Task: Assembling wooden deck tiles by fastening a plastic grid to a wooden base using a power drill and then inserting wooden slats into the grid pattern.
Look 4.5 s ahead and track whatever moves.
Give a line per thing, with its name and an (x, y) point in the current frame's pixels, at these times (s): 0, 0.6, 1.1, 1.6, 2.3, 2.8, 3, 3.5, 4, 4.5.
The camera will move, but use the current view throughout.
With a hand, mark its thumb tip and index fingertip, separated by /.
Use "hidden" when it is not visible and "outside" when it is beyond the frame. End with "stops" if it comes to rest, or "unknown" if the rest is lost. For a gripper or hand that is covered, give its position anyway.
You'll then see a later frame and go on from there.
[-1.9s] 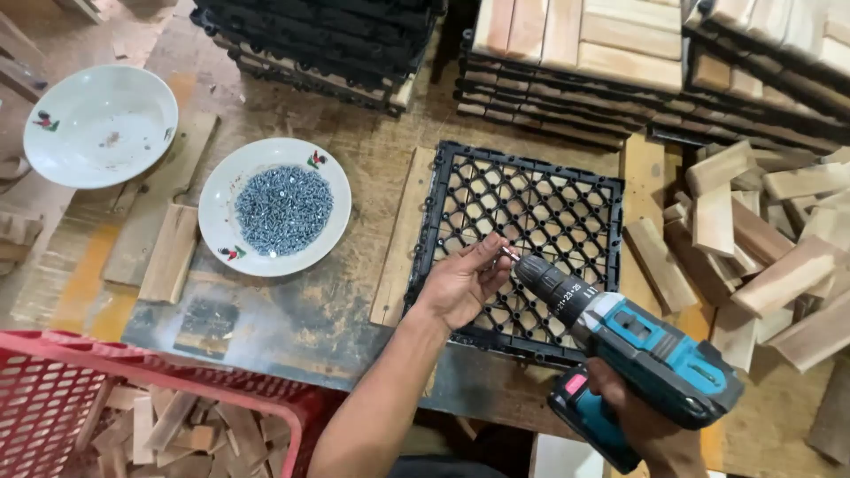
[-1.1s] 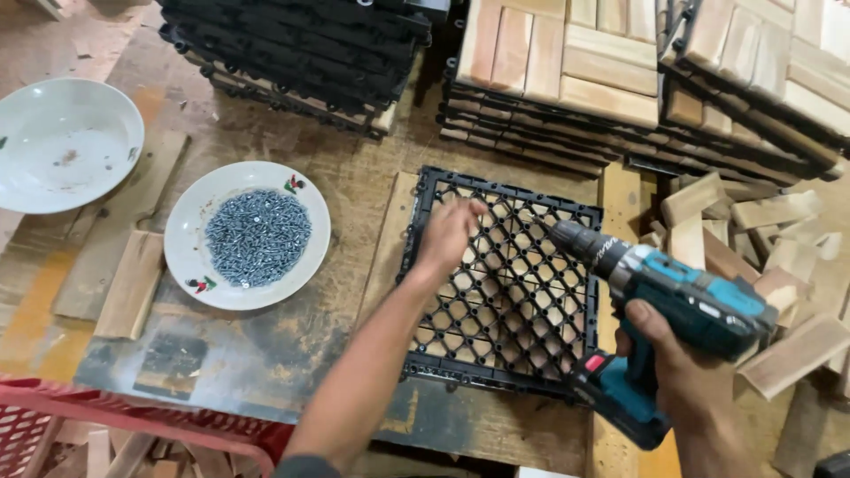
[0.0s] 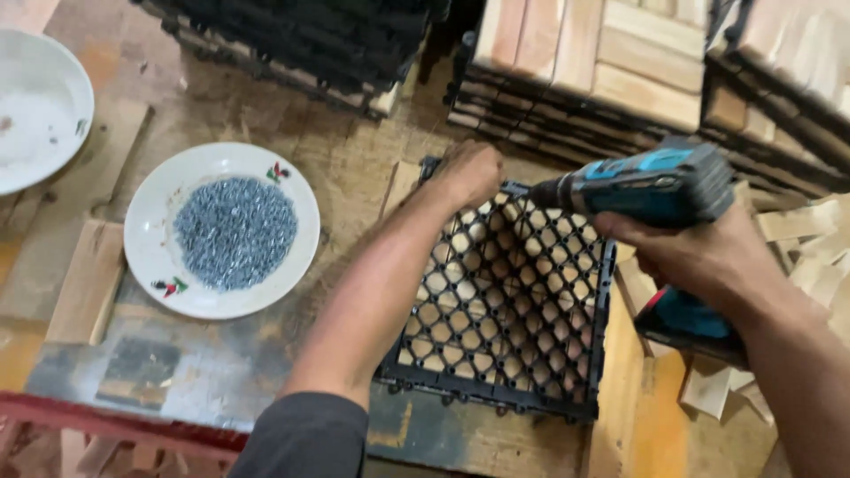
teal and black cordless drill: (644, 193) (610, 154) (610, 164) (662, 241) (650, 316) (628, 294) (638, 228) (586, 169) (577, 151) (612, 217)
left hand: (495, 174)/(495, 185) (510, 180)/(504, 189) (499, 170)/(497, 175) (466, 210)/(466, 192) (493, 219)/(496, 223) (495, 208)/(504, 226) (471, 236)/(486, 215) (470, 234)/(486, 209) (481, 227)/(483, 224) (457, 239)/(462, 221)
right hand: (604, 227)/(628, 176) (575, 203)/(585, 171) (569, 213)/(587, 190) (610, 267)/(643, 229) (606, 331)/(624, 319) (596, 324)/(622, 261) (591, 259)/(618, 220) (549, 210)/(563, 178) (507, 209)/(563, 168) (547, 249)/(589, 235)

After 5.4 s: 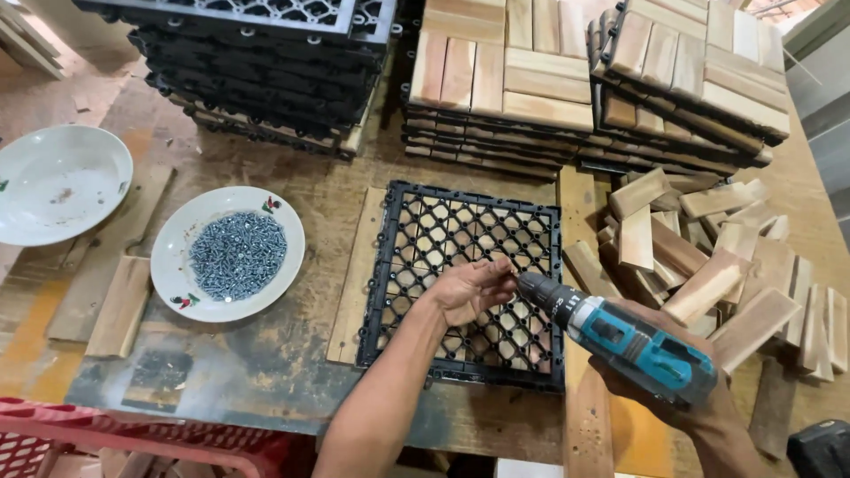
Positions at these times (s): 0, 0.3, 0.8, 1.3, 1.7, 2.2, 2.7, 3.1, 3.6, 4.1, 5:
teal and black cordless drill: (631, 345) (624, 249) (565, 181) (540, 152) (536, 163) (588, 238) (561, 321) (539, 321) (533, 326) (508, 260) (462, 198)
left hand: (507, 261)/(510, 273) (500, 226)/(489, 230) (514, 243)/(461, 199) (515, 242)/(465, 200) (373, 219)/(365, 203) (266, 250)/(266, 244) (242, 229)/(246, 221) (389, 260)/(402, 252) (413, 260)/(428, 265) (404, 283)/(413, 270) (407, 276)/(412, 269)
right hand: (602, 370)/(616, 303) (585, 267)/(600, 249) (536, 199)/(565, 234) (515, 183)/(545, 196) (511, 198)/(541, 202) (548, 251)/(570, 236) (525, 339)/(544, 349) (498, 339)/(509, 327) (493, 352)/(512, 326) (489, 301)/(496, 256) (472, 249)/(477, 235)

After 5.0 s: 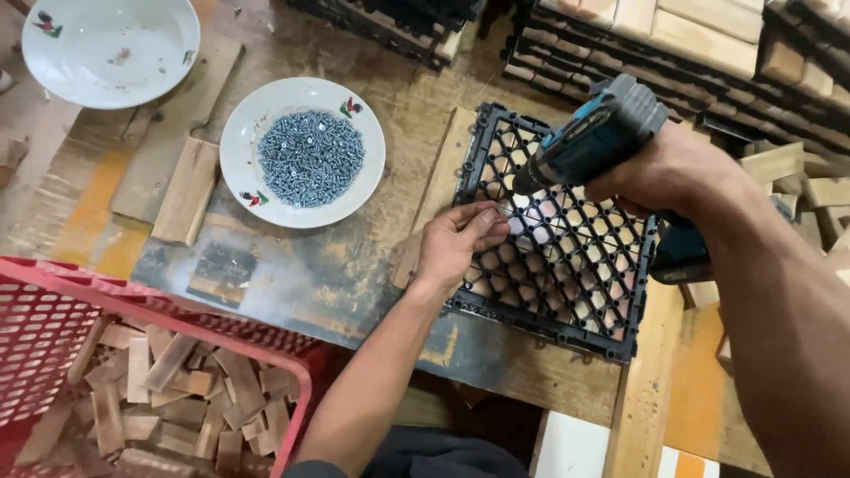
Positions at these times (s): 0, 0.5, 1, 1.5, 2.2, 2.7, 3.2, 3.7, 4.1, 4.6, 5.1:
teal and black cordless drill: (595, 135) (642, 232) (682, 304) (700, 221) (649, 147) (643, 179) (718, 350) (720, 382) (755, 277) (725, 238) (754, 256)
left hand: (493, 214)/(496, 207) (493, 203)/(495, 204) (536, 206)/(535, 218) (521, 229)/(531, 217) (537, 228)/(533, 230) (534, 223)/(536, 220) (570, 218)/(564, 227) (604, 245)/(590, 264) (541, 247)/(558, 216) (537, 220)/(557, 214) (586, 232)/(574, 213)
right hand: (593, 198)/(599, 182) (613, 277)/(626, 233) (630, 322)/(661, 281) (658, 262)/(678, 253) (644, 205)/(639, 183) (638, 232)/(637, 197) (651, 355)/(669, 358) (692, 393)/(720, 333) (705, 309)/(729, 274) (694, 281)/(709, 249) (702, 292)/(725, 283)

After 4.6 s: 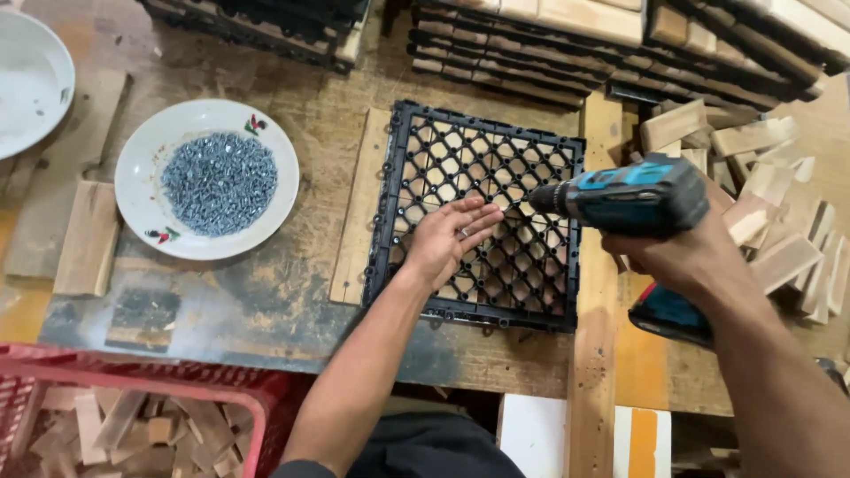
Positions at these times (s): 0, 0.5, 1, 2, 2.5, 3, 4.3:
teal and black cordless drill: (631, 202) (657, 215) (660, 232) (625, 195) (606, 150) (594, 177) (648, 291)
left hand: (464, 210)/(482, 200) (512, 214)/(501, 196) (523, 217)/(518, 204) (502, 215)/(506, 185) (450, 190)/(456, 166) (453, 193)/(463, 178) (513, 206)/(512, 228)
right hand: (609, 248)/(620, 215) (617, 258)/(638, 245) (624, 268)/(640, 238) (610, 243)/(620, 166) (603, 211)/(604, 207) (600, 232)/(595, 206) (626, 312)/(635, 261)

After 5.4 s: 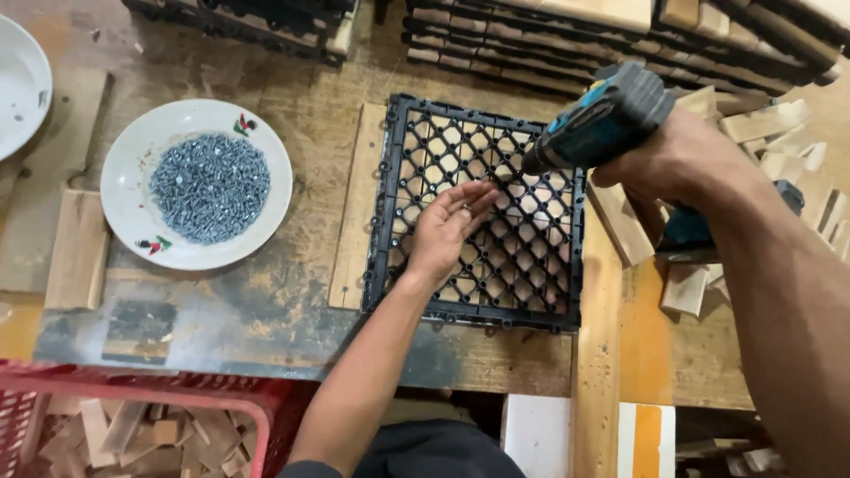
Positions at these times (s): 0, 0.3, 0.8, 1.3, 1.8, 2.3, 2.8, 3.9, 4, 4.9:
teal and black cordless drill: (604, 122) (584, 124) (642, 217) (630, 300) (608, 313) (698, 295) (688, 255) (661, 221) (651, 243) (666, 342)
left hand: (466, 211)/(482, 186) (470, 207)/(481, 188) (491, 211)/(492, 197) (481, 199)/(486, 208) (474, 199)/(487, 214) (479, 216)/(482, 236) (242, 197)/(203, 181) (366, 197)/(358, 184) (421, 211)/(417, 202) (498, 250)/(508, 245)
right hand: (597, 185)/(601, 147) (589, 184)/(583, 150) (613, 261)/(628, 211) (572, 307)/(579, 348) (565, 341)/(588, 289) (648, 310)/(666, 307) (647, 283)/(693, 215) (628, 265)/(626, 233) (616, 287)/(635, 215) (616, 358)/(625, 342)

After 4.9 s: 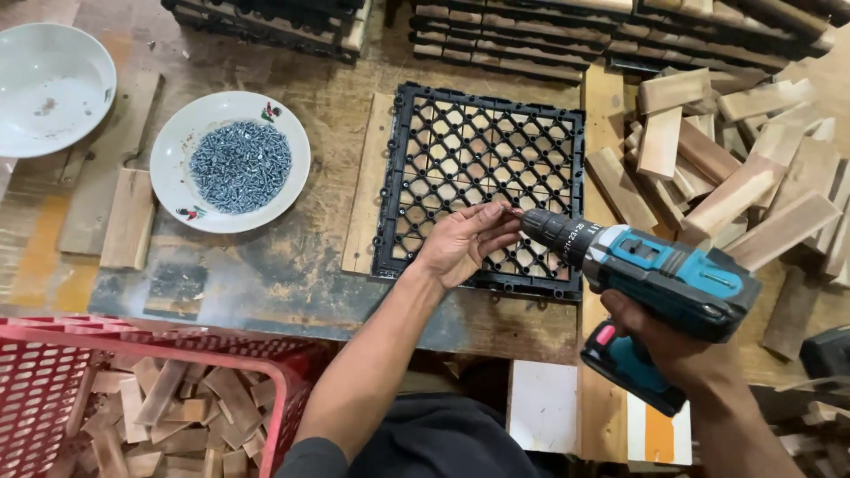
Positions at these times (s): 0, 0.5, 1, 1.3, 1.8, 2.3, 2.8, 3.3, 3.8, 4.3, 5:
teal and black cordless drill: (657, 279) (652, 241) (627, 190) (627, 161) (602, 168) (639, 241) (608, 282) (603, 247) (551, 171) (530, 137) (487, 153)
left hand: (499, 209)/(509, 206) (470, 195)/(487, 213) (263, 171)/(240, 162) (275, 178)/(257, 164) (250, 158)/(250, 156) (429, 202)/(434, 200) (454, 206)/(466, 214) (436, 194)/(456, 210) (416, 200)/(423, 190) (407, 193)/(421, 196) (415, 204)/(416, 183)
right hand: (610, 298)/(619, 284) (608, 264)/(622, 226) (589, 217)/(616, 173) (590, 202)/(617, 209) (570, 212)/(578, 169) (599, 263)/(611, 255) (562, 301)/(574, 289) (569, 279)/(581, 220) (519, 205)/(541, 162) (503, 183)/(510, 158) (473, 198)/(490, 163)

